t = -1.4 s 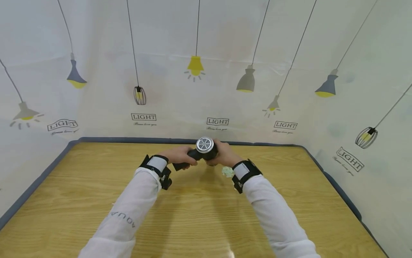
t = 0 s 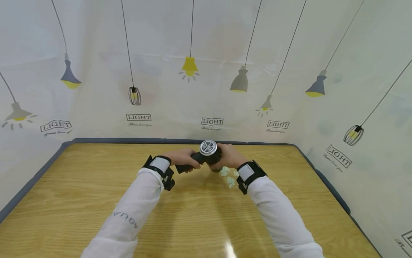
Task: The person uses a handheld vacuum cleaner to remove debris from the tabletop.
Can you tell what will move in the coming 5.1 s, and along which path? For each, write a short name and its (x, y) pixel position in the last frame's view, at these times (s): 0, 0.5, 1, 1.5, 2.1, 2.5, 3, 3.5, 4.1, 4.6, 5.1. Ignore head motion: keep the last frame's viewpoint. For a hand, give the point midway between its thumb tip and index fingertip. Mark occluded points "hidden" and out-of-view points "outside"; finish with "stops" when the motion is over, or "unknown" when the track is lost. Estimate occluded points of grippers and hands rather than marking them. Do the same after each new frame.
black handheld vacuum cleaner: (207, 153) (207, 155) (209, 157) (211, 157) (214, 157) (216, 157) (212, 157) (208, 156) (208, 155) (211, 155) (212, 155)
left hand: (201, 165) (201, 168) (203, 169) (205, 169) (208, 169) (210, 169) (206, 168) (202, 167) (201, 166) (204, 167) (206, 166)

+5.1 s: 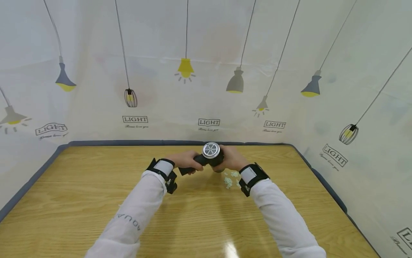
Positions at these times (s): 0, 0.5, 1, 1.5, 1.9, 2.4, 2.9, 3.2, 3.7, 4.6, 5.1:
black handheld vacuum cleaner: (209, 156) (211, 156) (213, 155) (216, 156) (216, 156) (212, 156) (216, 155) (218, 156) (219, 156) (216, 158) (215, 160)
left hand: (203, 167) (205, 167) (207, 166) (210, 167) (209, 166) (206, 165) (210, 166) (212, 166) (212, 167) (208, 169) (207, 171)
right hand: (213, 158) (214, 158) (216, 157) (219, 158) (218, 158) (215, 157) (219, 158) (221, 158) (220, 159) (218, 163) (218, 165)

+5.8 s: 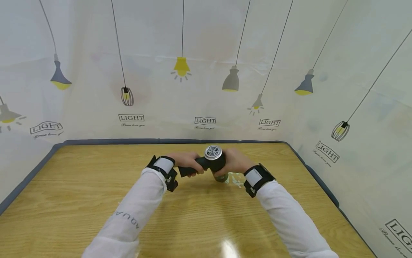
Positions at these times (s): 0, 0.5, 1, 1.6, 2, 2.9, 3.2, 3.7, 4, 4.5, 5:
black handheld vacuum cleaner: (212, 160) (213, 161) (217, 162) (217, 160) (215, 158) (218, 157) (219, 157) (221, 157) (221, 157) (223, 158) (225, 158)
left hand: (204, 171) (207, 172) (209, 173) (210, 172) (208, 170) (212, 169) (212, 169) (215, 169) (215, 169) (217, 169) (219, 169)
right hand: (214, 164) (216, 166) (220, 167) (220, 165) (218, 162) (221, 160) (221, 160) (224, 160) (224, 160) (226, 161) (228, 161)

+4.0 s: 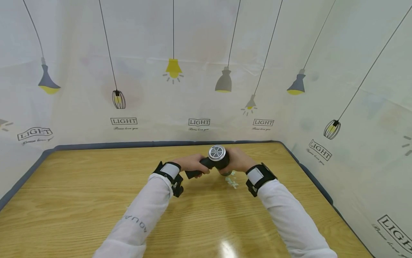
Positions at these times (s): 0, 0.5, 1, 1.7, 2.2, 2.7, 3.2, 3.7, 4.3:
right hand: (219, 162) (220, 162) (222, 162) (223, 164) (220, 164) (219, 166) (221, 168) (224, 169) (226, 165)

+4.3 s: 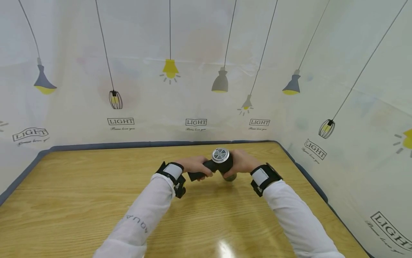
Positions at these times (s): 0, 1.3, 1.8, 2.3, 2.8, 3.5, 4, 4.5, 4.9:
black handheld vacuum cleaner: (220, 161) (219, 160) (214, 157) (211, 156) stops
left hand: (212, 173) (213, 171) (208, 168) (205, 167) (203, 166) (202, 166) (202, 165) (204, 164) (206, 163)
right hand: (222, 165) (222, 163) (217, 160) (213, 158) (211, 156) stops

